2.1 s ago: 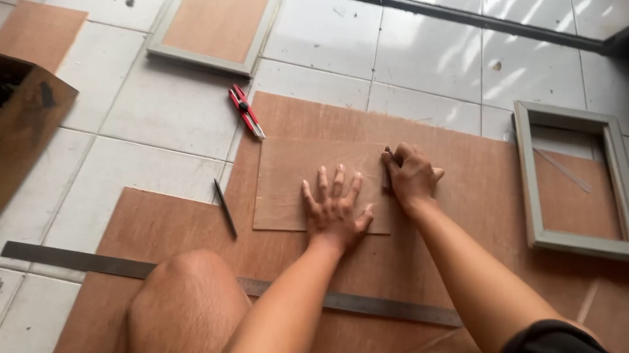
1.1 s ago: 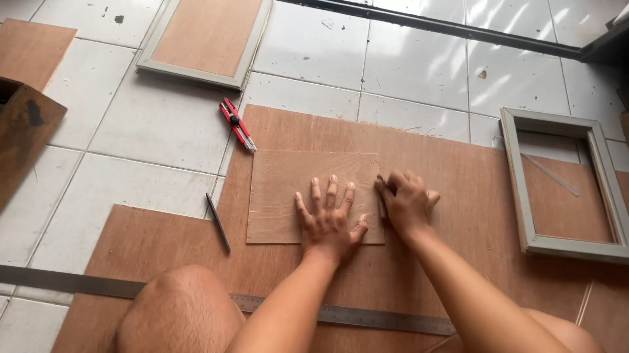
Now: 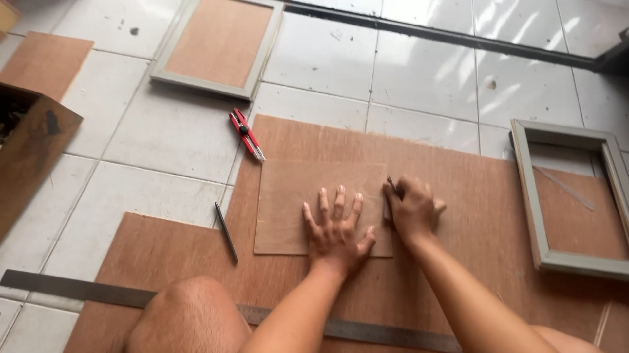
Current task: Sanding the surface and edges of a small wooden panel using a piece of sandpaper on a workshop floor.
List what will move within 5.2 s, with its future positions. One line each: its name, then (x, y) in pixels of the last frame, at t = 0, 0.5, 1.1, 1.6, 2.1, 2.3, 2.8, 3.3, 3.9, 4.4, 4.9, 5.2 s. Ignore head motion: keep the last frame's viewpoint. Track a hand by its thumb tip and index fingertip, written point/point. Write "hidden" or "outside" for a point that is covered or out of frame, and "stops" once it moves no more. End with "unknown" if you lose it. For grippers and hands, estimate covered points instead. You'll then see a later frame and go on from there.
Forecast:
piece of sandpaper: (388, 198) (385, 186) (418, 228) (378, 278) (381, 276) (407, 300) (396, 193) (387, 209) (385, 180) (384, 188) (391, 207) (386, 204)
left hand: (372, 232)/(359, 198) (371, 232)/(358, 198) (370, 230)/(361, 199) (381, 254)/(394, 235) (377, 229)/(395, 208) (377, 167)/(354, 140) (369, 233)/(365, 199) (361, 230)/(359, 197) (363, 228)/(361, 195) (364, 230)/(361, 198) stops
right hand: (384, 186)/(396, 195) (378, 169)/(392, 180) (405, 225)/(409, 217) (383, 285)/(374, 251) (374, 289)/(374, 241) (381, 285)/(378, 245) (392, 216)/(384, 200) (376, 240)/(373, 215) (378, 205)/(374, 181) (380, 216)/(376, 191) (383, 235)/(380, 209) (379, 230)/(377, 208)

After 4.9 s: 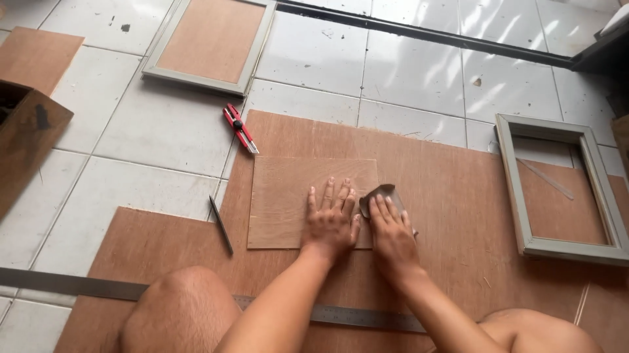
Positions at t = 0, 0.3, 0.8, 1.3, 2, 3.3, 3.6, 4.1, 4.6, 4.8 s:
small plywood panel: (314, 202) (314, 204) (314, 212) (348, 187) (320, 177) (323, 179) stops
piece of sandpaper: (381, 199) (377, 196) (437, 204) (483, 209) (355, 206) (359, 153) (359, 139) (359, 166) (361, 173) (367, 239)
left hand: (358, 219)/(353, 192) (356, 221)/(351, 194) (354, 238)/(352, 217) (385, 238)/(376, 193) (347, 224)/(340, 196) (353, 226)/(343, 200) (353, 225)/(344, 201) (353, 225)/(345, 201) (351, 221)/(345, 200) (348, 222)/(345, 202)
right hand: (374, 226)/(371, 201) (370, 221)/(368, 200) (443, 182)/(453, 192) (477, 191)/(500, 201) (362, 232)/(360, 202) (357, 162)/(355, 150) (357, 153)/(356, 137) (360, 177)/(357, 165) (360, 193)/(361, 172) (368, 264)/(367, 240)

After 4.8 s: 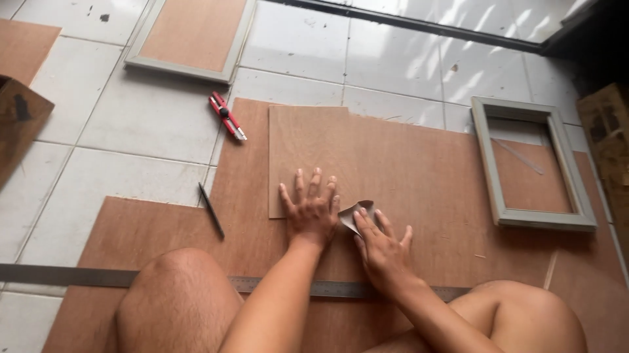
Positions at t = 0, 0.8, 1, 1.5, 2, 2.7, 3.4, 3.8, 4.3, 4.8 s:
small plywood panel: (312, 162) (308, 156) (311, 161) (309, 164) (312, 165) (312, 162) (311, 164) (312, 164) (318, 186) (328, 196)
piece of sandpaper: (356, 215) (351, 202) (350, 186) (352, 201) (345, 139) (341, 114) (339, 114) (347, 164) (408, 206) (390, 207)
left hand: (337, 200)/(333, 181) (337, 201)/(335, 179) (338, 204)/(335, 180) (337, 209)/(333, 183) (339, 206)/(334, 183) (339, 205)/(334, 183) (339, 205)/(334, 183) (339, 204)/(334, 183) (341, 232)/(334, 202) (306, 206)/(281, 198)
right hand: (357, 238)/(356, 215) (354, 224)/(354, 205) (351, 197)/(351, 181) (356, 217)/(350, 201) (346, 148)/(341, 140) (341, 127)/(341, 118) (340, 118)/(337, 113) (350, 178)/(349, 167) (423, 205)/(414, 202) (396, 207)/(387, 209)

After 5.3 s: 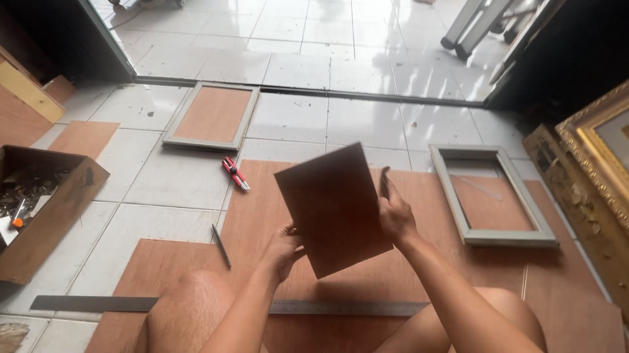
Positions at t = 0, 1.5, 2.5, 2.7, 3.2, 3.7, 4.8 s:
small plywood panel: (335, 209) (325, 221) (320, 217) (333, 206) (328, 215) (311, 225) (316, 224)
piece of sandpaper: (384, 182) (300, 172) (401, 199) (384, 156) (309, 158) (334, 153) (342, 151)
left hand: (315, 238)/(313, 218) (297, 227)/(300, 221) (305, 215)/(304, 214) (310, 217)/(312, 212) (292, 213)/(278, 182) (301, 206)/(299, 205) (295, 212)/(292, 213)
right hand: (381, 200)/(382, 176) (320, 207)/(292, 176) (395, 199)/(395, 193) (380, 173)/(384, 153) (316, 166)/(302, 149) (338, 169)/(324, 158) (356, 178)/(343, 154)

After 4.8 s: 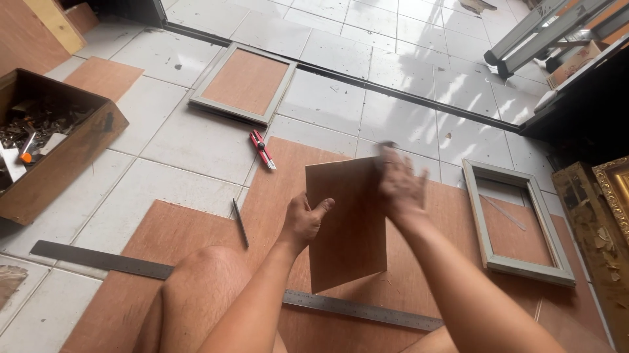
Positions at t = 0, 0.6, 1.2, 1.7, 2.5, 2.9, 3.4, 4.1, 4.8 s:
small plywood panel: (348, 222) (356, 213) (358, 223) (369, 225) (387, 231) (417, 206) (407, 208) (395, 201) (354, 251)
piece of sandpaper: (384, 150) (342, 152) (373, 176) (379, 177) (447, 202) (444, 163) (453, 175) (422, 195) (346, 223)
left hand: (329, 205)/(323, 205) (329, 201)/(330, 188) (335, 217)/(336, 202) (346, 225)/(349, 215) (347, 240)/(355, 234) (386, 212)/(352, 167) (378, 211)/(372, 216) (377, 224)/(388, 211) (331, 233)/(318, 212)
right hand: (394, 181)/(384, 153) (344, 166)/(337, 148) (382, 193)/(367, 172) (386, 206)/(374, 174) (445, 228)/(440, 200) (457, 181)/(448, 161) (458, 206)/(455, 172) (421, 228)/(419, 182) (356, 251)/(347, 221)

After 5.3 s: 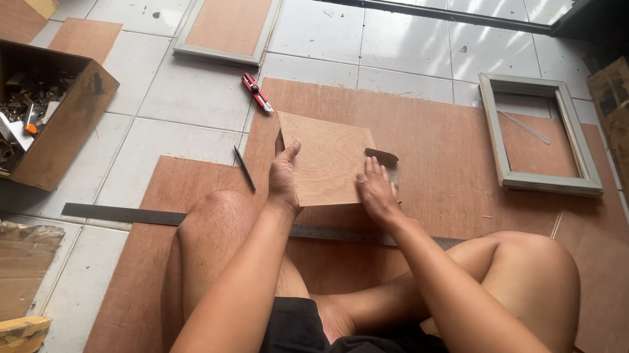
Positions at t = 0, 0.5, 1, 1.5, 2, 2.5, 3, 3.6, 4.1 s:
piece of sandpaper: (383, 161) (367, 162) (374, 168) (347, 164) (306, 166) (319, 157) (359, 153) (365, 133) (364, 127)
left hand: (307, 139)/(289, 121) (310, 147)/(291, 133) (302, 135)/(302, 127) (294, 136)/(282, 119) (301, 142)/(282, 125) (316, 145)/(300, 127) (301, 140)/(283, 126) (304, 135)/(290, 121) (299, 138)/(288, 125)
right hand: (357, 173)/(366, 158) (356, 171)/(367, 152) (369, 176)/(377, 160) (341, 177)/(341, 155) (299, 192)/(294, 161) (305, 180)/(309, 154) (342, 167)/(352, 147) (348, 142)/(361, 129) (352, 137)/(361, 122)

